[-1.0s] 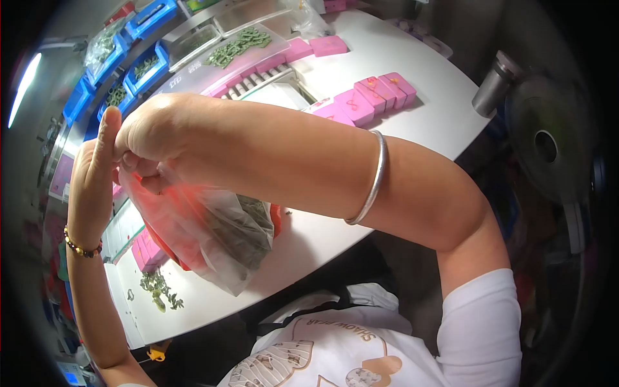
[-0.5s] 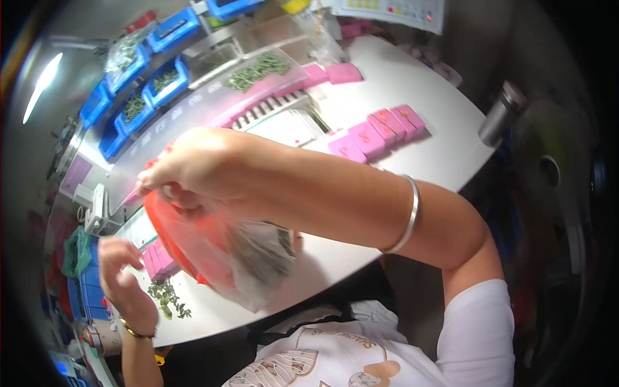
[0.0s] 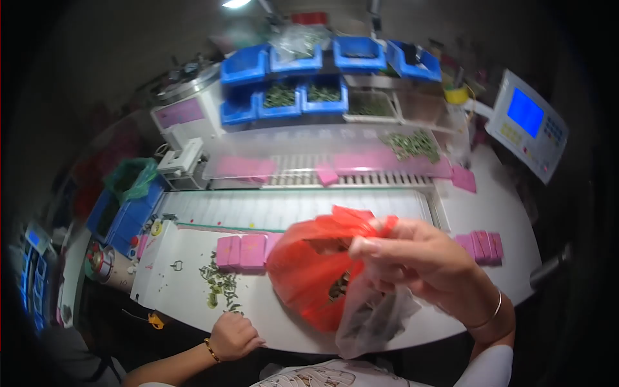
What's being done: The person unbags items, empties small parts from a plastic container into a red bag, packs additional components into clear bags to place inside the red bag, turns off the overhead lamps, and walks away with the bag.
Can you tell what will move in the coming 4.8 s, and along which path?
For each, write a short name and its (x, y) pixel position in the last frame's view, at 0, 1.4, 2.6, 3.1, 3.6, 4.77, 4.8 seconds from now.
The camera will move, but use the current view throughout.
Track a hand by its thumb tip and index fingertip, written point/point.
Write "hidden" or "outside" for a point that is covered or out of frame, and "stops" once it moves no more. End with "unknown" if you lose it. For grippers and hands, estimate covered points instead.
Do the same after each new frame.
red and clear plastic bag bundle: (334, 281) (245, 275) outside outside (367, 339) (372, 206) (372, 207)
left hand: (262, 339)/(249, 336) (263, 346)/(256, 338) (260, 349)/(253, 340) (255, 348)/(250, 339) (256, 348)/(250, 338) (270, 39)/(270, 35) (274, 45)/(274, 39)
right hand: (367, 246)/(352, 255) (323, 272)/(315, 279) unknown

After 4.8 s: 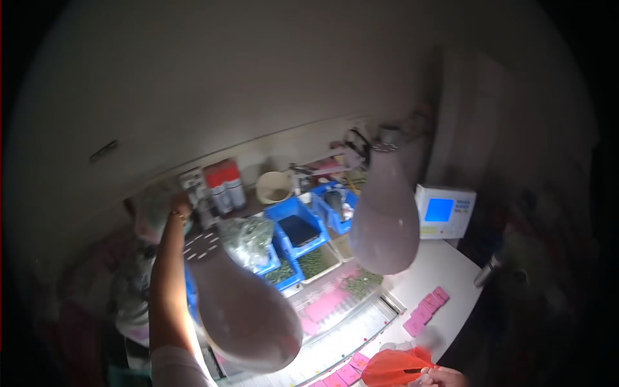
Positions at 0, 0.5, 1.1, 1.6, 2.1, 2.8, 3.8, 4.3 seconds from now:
red and clear plastic bag bundle: (397, 371) (407, 363) (407, 368) (411, 372) (477, 344) (496, 342) (519, 348) (524, 369)
left hand: (190, 205)/(187, 196) (264, 183)/(264, 174) (155, 194)/(150, 182) (167, 313)/(178, 304) (292, 217)/(292, 209) (274, 224)/(257, 221) (490, 281)/(481, 265) (489, 279)/(483, 268)
right hand: (432, 373)/(429, 374) (429, 370)/(422, 371) (429, 375)/(422, 374) (440, 369)/(431, 369) (496, 347)/(483, 349) (512, 338)/(505, 341) (524, 357)/(522, 360) (526, 374)/(524, 376)

